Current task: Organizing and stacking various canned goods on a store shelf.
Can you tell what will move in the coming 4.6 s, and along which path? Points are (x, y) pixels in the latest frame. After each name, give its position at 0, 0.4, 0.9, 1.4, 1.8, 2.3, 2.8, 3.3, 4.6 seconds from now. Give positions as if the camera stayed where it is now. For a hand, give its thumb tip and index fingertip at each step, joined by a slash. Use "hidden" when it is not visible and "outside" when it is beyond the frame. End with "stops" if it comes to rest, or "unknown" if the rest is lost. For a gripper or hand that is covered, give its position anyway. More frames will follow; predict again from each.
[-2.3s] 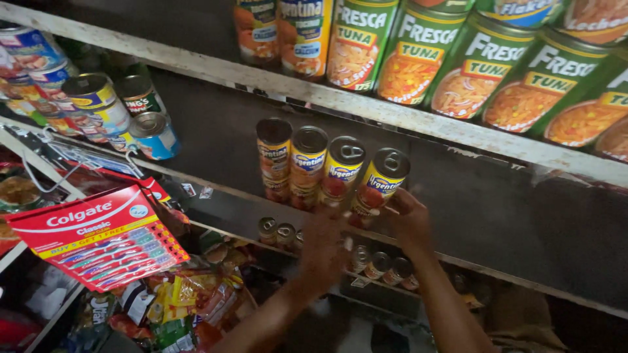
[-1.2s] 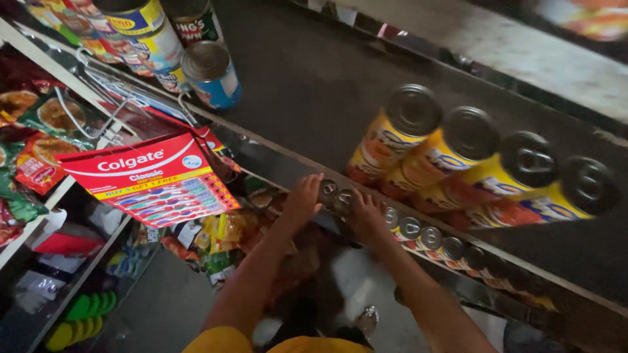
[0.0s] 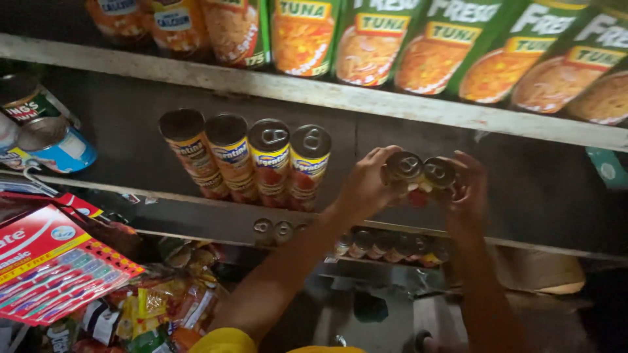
yellow Argentina can with red picture: (402, 173) (397, 175) (392, 175) (385, 184) (387, 185) (385, 188) (387, 187) (359, 187) (327, 199)
yellow Argentina can with red picture: (435, 177) (430, 177) (449, 149) (419, 146) (414, 145) (415, 143) (416, 147) (380, 151) (337, 162)
left hand: (413, 187)/(402, 150) (403, 184)/(394, 151) (399, 175)/(394, 149) (402, 176)/(399, 151) (396, 172)/(397, 148) (397, 174)/(391, 150) (391, 165)/(390, 156) (349, 215)/(340, 178) (260, 258)/(267, 238)
right hand: (430, 188)/(457, 156) (409, 195)/(431, 166) (437, 175)/(453, 151) (407, 165)/(423, 145) (400, 165)/(418, 142) (407, 176)/(413, 158) (407, 175)/(405, 164) (376, 176)/(375, 158) (318, 278)/(309, 261)

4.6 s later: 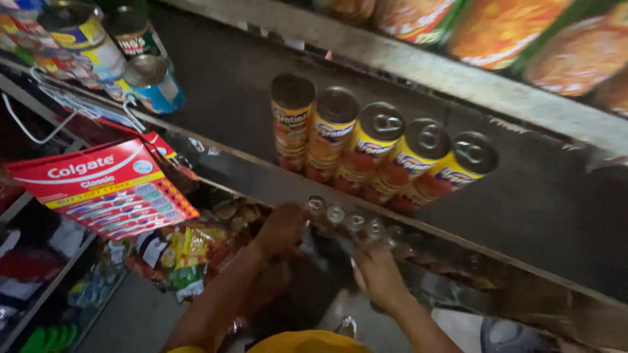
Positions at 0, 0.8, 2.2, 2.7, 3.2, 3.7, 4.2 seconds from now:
yellow Argentina can with red picture: hidden (311, 219) (487, 190) (475, 205) (478, 206) (475, 198) (445, 224)
yellow Argentina can with red picture: hidden (337, 217) (593, 183) (539, 174) (535, 173) (531, 165) (513, 204)
left hand: (305, 235)/(315, 217) (316, 233)/(308, 211) (493, 194)/(494, 163) (492, 193)/(492, 166) (495, 193)/(492, 168) (489, 188)/(489, 166) (471, 239)/(467, 197)
right hand: (359, 269)/(354, 250) (343, 237)/(353, 208) (575, 199)/(598, 172) (524, 187)/(553, 154) (515, 190)/(545, 153) (496, 195)/(502, 172) (478, 227)/(480, 203)

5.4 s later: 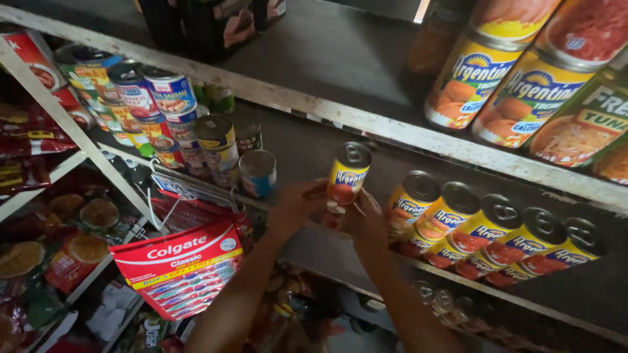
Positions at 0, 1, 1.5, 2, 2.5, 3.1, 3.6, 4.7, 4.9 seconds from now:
yellow Argentina can with red picture: (336, 213) (368, 228) (393, 233) stops
yellow Argentina can with red picture: (347, 174) (384, 195) (411, 202) stops
yellow Argentina can with red picture: hidden hidden hidden (430, 315) outside (585, 280) (572, 272) (571, 275) (567, 274)
yellow Argentina can with red picture: hidden hidden (437, 300) (455, 321) outside outside (619, 290) outside (623, 245)
left hand: (328, 200)/(331, 180) (360, 218)/(363, 200) (386, 248)/(380, 225) (433, 327)/(428, 305) outside/(524, 349) (627, 299)/(603, 245) (603, 285)/(590, 250) (596, 272)/(591, 245) (591, 268)/(581, 244)
right hand: (342, 208)/(350, 185) (408, 303)/(405, 277) (420, 322)/(410, 308) (457, 332)/(462, 325) outside/(564, 352) outside (615, 306)/outside (611, 264)/outside (608, 264)/outside

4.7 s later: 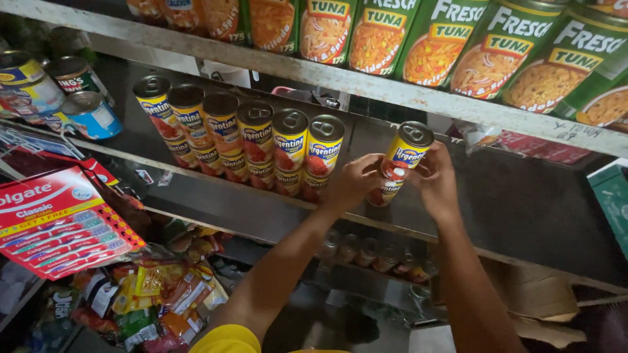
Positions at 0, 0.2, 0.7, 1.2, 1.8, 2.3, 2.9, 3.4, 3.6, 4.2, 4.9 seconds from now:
yellow Argentina can with red picture: (384, 190) (383, 190) (385, 196) (387, 197) (353, 202) stops
yellow Argentina can with red picture: (406, 151) (405, 151) (408, 156) (408, 158) (379, 164) (371, 164) stops
yellow Argentina can with orange picture: hidden hidden hidden hidden hidden hidden (338, 253) (343, 273) (367, 296) (421, 211) (420, 200)
yellow Argentina can with orange picture: hidden hidden hidden hidden hidden hidden (354, 255) (359, 273) (402, 286) (453, 217) (469, 172)
left hand: (386, 179)/(390, 158) (386, 177)/(386, 159) (391, 180)/(393, 161) (389, 198)/(375, 167) (329, 211)/(333, 189) (331, 224)/(337, 210) (341, 272)/(337, 243) (338, 287)/(345, 256) (367, 319)/(372, 278) (426, 217)/(419, 168) (424, 204)/(423, 180)
right hand: (400, 171)/(417, 145) (400, 172)/(416, 148) (404, 178)/(416, 149) (401, 188)/(400, 172) (373, 189)/(373, 171) (368, 194)/(368, 177) (360, 268)/(363, 243) (367, 259)/(364, 257) (398, 305)/(394, 269) (454, 224)/(468, 191) (465, 191)/(474, 175)

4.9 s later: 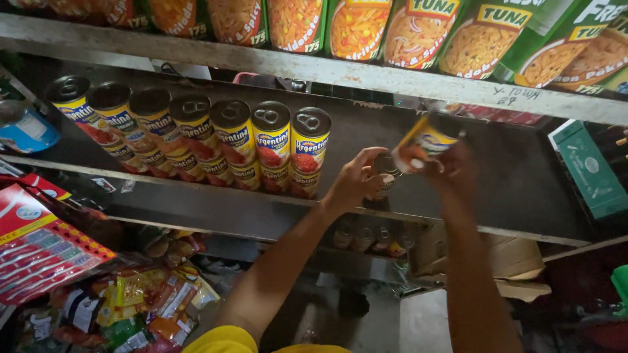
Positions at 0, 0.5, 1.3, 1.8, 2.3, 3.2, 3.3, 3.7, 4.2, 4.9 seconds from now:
yellow Argentina can with orange picture: (381, 175) (375, 183) (378, 182) (374, 187) (368, 189) (340, 183) stops
yellow Argentina can with orange picture: (427, 141) (400, 144) (403, 142) (396, 147) (391, 151) (357, 144) stops
yellow Argentina can with orange picture: (342, 236) (342, 236) (342, 236) (342, 236) hidden hidden hidden hidden hidden (406, 171)
yellow Argentina can with orange picture: (363, 239) (363, 239) (363, 239) (363, 239) hidden hidden hidden hidden hidden (439, 174)
left hand: (387, 178)/(385, 153) (382, 177)/(381, 154) (381, 176)/(381, 155) (376, 178)/(376, 162) (369, 196)/(365, 172) (304, 261)/(313, 244) (304, 269)/(316, 255) (339, 259)/(343, 233) (352, 249)/(352, 233) (417, 179)/(396, 136)
right hand: (427, 161)/(435, 144) (390, 174)/(403, 147) (399, 179)/(402, 157) (396, 184)/(398, 162) (387, 189)/(395, 164) (364, 191)/(371, 167) (369, 203)/(380, 182) (371, 263)/(378, 237) (366, 246)/(368, 223) (441, 181)/(462, 143)

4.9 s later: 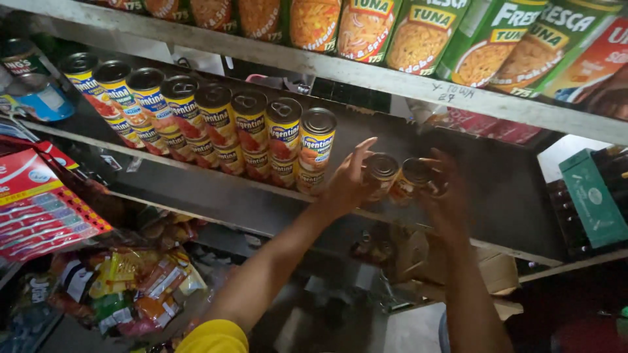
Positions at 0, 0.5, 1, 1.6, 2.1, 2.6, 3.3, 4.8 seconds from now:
yellow Argentina can with orange picture: (379, 175) (378, 178) (375, 181) (371, 184) (373, 188) (374, 189) (346, 192) (338, 220)
yellow Argentina can with orange picture: (410, 180) (406, 186) (405, 143) (397, 145) (395, 151) (397, 150) (369, 156) (351, 181)
left hand: (383, 181)/(370, 140) (381, 198)/(381, 167) (372, 179)/(376, 152) (371, 176)/(374, 151) (370, 177)/(373, 156) (371, 178)/(374, 155) (307, 248)/(311, 233) (364, 269)/(366, 244)
right hand: (412, 187)/(434, 153) (388, 207)/(401, 184) (392, 166)/(407, 143) (380, 169)/(396, 142) (383, 182)/(388, 159) (385, 180)/(388, 165) (355, 186)/(358, 167) (393, 272)/(390, 248)

